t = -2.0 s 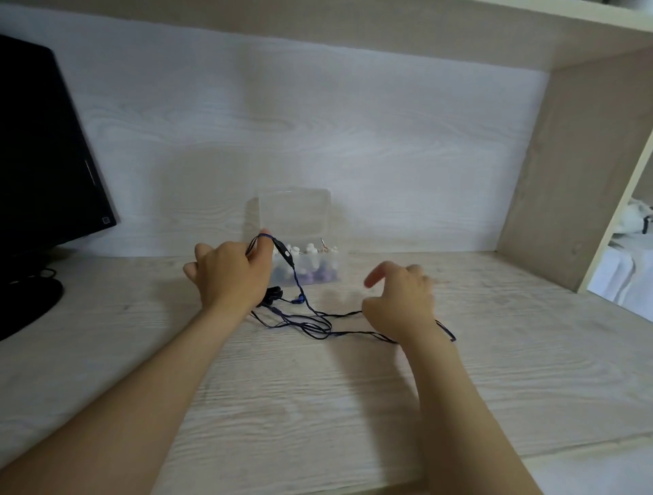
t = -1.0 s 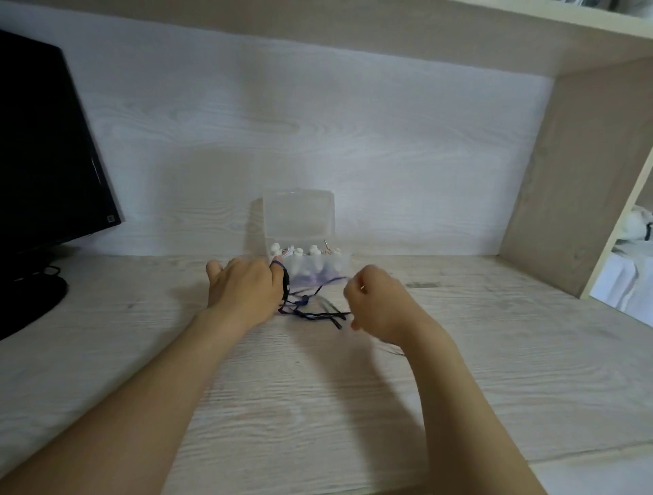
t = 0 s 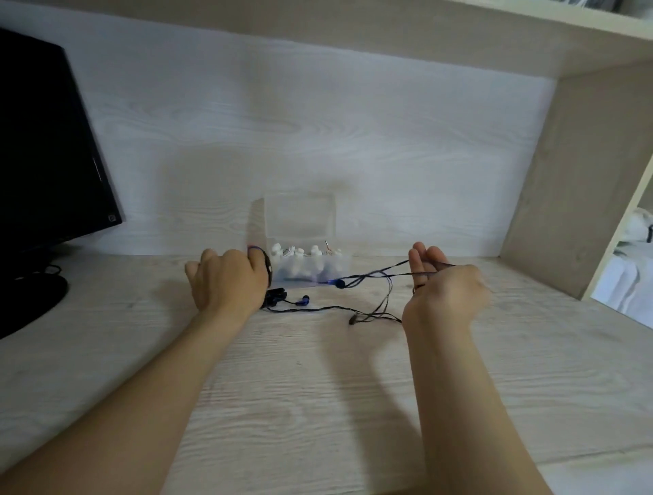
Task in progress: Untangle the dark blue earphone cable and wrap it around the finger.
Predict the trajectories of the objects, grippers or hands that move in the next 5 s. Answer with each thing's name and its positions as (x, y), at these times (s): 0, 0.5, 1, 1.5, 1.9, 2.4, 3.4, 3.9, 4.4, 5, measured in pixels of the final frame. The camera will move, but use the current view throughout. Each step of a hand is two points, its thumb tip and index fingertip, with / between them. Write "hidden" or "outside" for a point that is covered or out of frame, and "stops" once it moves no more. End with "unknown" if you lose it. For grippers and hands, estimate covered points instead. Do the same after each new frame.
dark blue earphones: (357, 286) (381, 308) (385, 298) (371, 279) (355, 287) (346, 304) (328, 304) (303, 307) (322, 294) (311, 297)
left hand: (249, 243)/(245, 281) (296, 301)/(327, 289) (364, 329)/(373, 301) (336, 269)/(336, 278) (271, 246)/(278, 251) (305, 249)/(309, 260) (319, 244)/(330, 263) (293, 274)/(320, 261) (320, 261)/(345, 263) (315, 268)/(330, 282)
right hand: (456, 279)/(434, 253) (434, 249)/(417, 245) (435, 240)/(413, 232) (443, 231)/(417, 221) (493, 270)/(476, 259) (437, 296)/(474, 298) (346, 274)/(344, 292) (318, 261)/(319, 291) (357, 264)/(353, 286) (331, 268)/(342, 295)

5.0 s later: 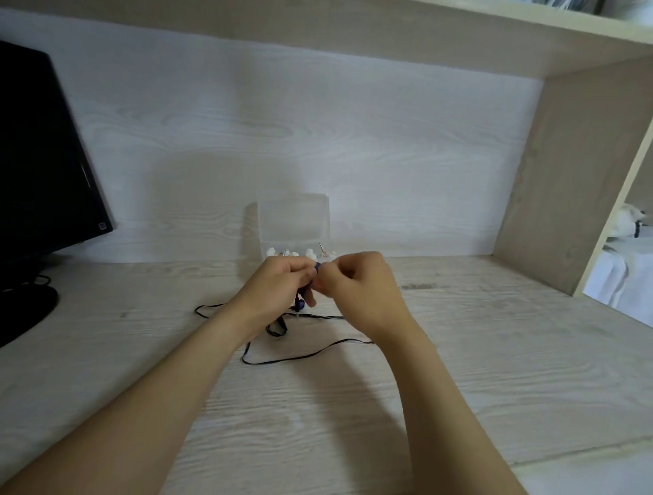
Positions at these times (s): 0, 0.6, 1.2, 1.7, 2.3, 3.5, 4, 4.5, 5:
dark blue earphones: (306, 301) (321, 277) (323, 288) (306, 277) (326, 287) (326, 276) (323, 268) (328, 277) (315, 264)
left hand: (310, 272)/(325, 286) (317, 245)/(330, 252) (314, 273)/(326, 298) (299, 241)/(320, 242) (326, 271)/(340, 293) (323, 263)/(342, 277) (315, 258)/(339, 265) (325, 265)/(343, 283) (305, 253)/(325, 266)
right hand: (326, 272)/(338, 299) (337, 274)/(349, 308) (362, 242)/(355, 263) (335, 279)/(334, 300) (365, 259)/(358, 277) (372, 257)/(360, 275) (322, 283)/(321, 307) (352, 262)/(348, 276) (324, 271)/(320, 299)

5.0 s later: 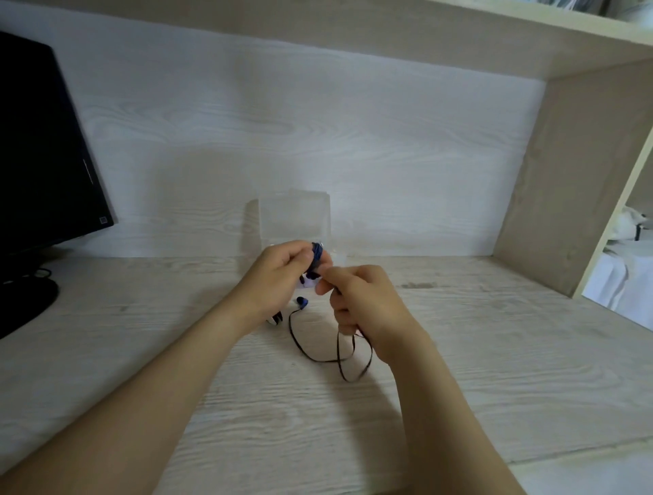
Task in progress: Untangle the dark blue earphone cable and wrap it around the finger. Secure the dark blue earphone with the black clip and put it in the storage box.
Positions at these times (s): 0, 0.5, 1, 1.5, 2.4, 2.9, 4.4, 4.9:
dark blue earphones: (315, 261) (329, 277) (317, 261) (327, 281) (317, 255) (324, 287) (320, 257) (317, 261)
left hand: (306, 250)/(326, 263) (322, 271)/(339, 287) (301, 268)/(333, 256) (306, 284)/(335, 297) (307, 263)/(330, 256) (342, 290)/(337, 309) (310, 248)/(312, 270) (312, 250)/(313, 268)
right hand: (324, 268)/(319, 296) (369, 247)/(364, 266) (328, 297)/(319, 311) (364, 254)/(360, 267) (327, 300)/(313, 309) (345, 274)/(337, 278) (328, 269)/(316, 280) (322, 273)/(316, 281)

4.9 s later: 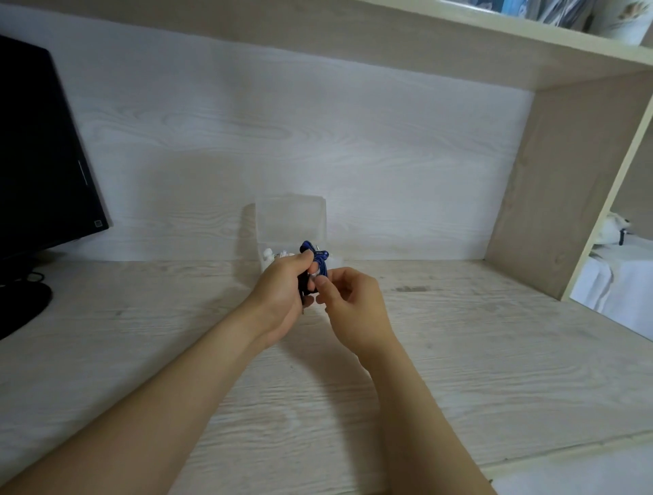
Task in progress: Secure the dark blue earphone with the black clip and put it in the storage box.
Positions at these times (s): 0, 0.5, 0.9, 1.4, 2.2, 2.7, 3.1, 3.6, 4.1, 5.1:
dark blue earphones: (315, 265) (315, 265) (267, 260) (265, 271) (297, 288) (302, 291) (308, 297) (307, 293) (310, 290) (319, 282)
black clip: (272, 320) (272, 320) (272, 320) (285, 319) (308, 327) (330, 298) (337, 290) (323, 301) (321, 301) (316, 288)
left hand: (310, 254)/(311, 272) (306, 244)/(325, 267) (251, 239)/(266, 259) (253, 250)/(266, 274) (289, 267)/(296, 291) (296, 267)/(306, 285) (307, 273)/(315, 290) (309, 265)/(316, 285) (319, 269)/(321, 282) (322, 286)/(324, 293)
right hand: (320, 277)/(314, 284) (326, 265)/(314, 281) (299, 304)/(294, 301) (272, 316)/(274, 322) (306, 337)/(322, 343) (319, 294)/(324, 292) (322, 290)/(333, 273) (316, 297)/(322, 301) (325, 300)/(319, 302) (327, 300)/(322, 273)

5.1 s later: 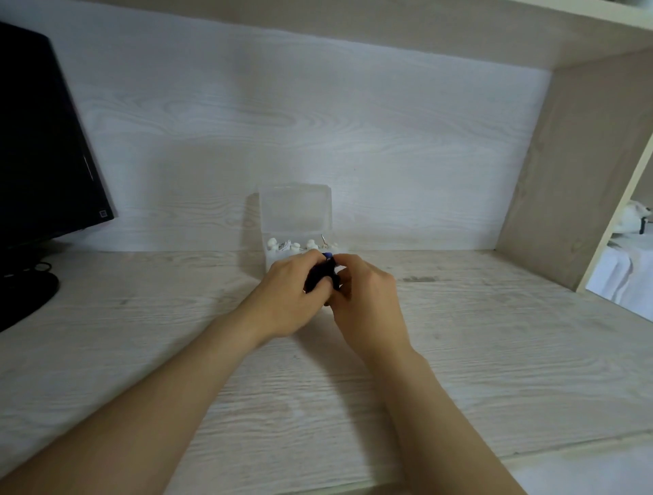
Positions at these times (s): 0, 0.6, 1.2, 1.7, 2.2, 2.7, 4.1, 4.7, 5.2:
dark blue earphones: (322, 270) (329, 262) (328, 255) (326, 253) (327, 256) (325, 259) (311, 232) (308, 245) (305, 241)
black clip: (319, 277) (321, 262) (327, 256) (324, 255) (324, 259) (322, 261) hidden hidden (306, 241)
clear plastic storage box with hinged lid: (297, 240) (297, 240) (297, 240) (297, 240) (297, 240) (297, 240) (297, 240) (307, 233) (308, 229)
left hand: (326, 275)/(328, 282) (341, 272)/(344, 262) (318, 241)/(336, 246) (319, 246)/(334, 255) (324, 244)/(331, 253) (323, 260)/(331, 253) (317, 237)/(302, 226) (301, 237)/(300, 251) (288, 236)/(298, 233)
right hand: (331, 290)/(326, 262) (328, 275)/(338, 249) (336, 273)/(333, 254) (331, 269)/(322, 262) (337, 269)/(331, 269) (330, 276)/(324, 284) (344, 227)/(346, 216) (328, 220)/(335, 193) (332, 193)/(330, 192)

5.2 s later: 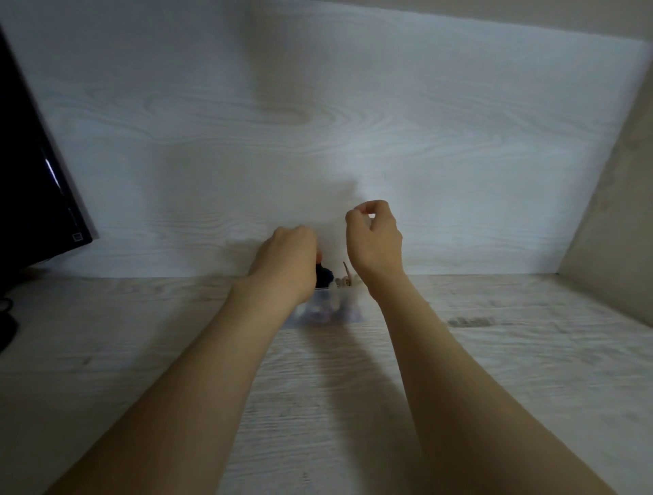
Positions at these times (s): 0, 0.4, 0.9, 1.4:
clear plastic storage box with hinged lid: (325, 286) (313, 294) (300, 316) (290, 319)
left hand: (300, 270)/(313, 264) (271, 231)/(288, 236) (265, 299)/(283, 280) (284, 302)/(284, 286)
right hand: (357, 213)/(354, 211) (357, 248)/(341, 242) (319, 306)/(322, 280) (322, 308)/(321, 289)

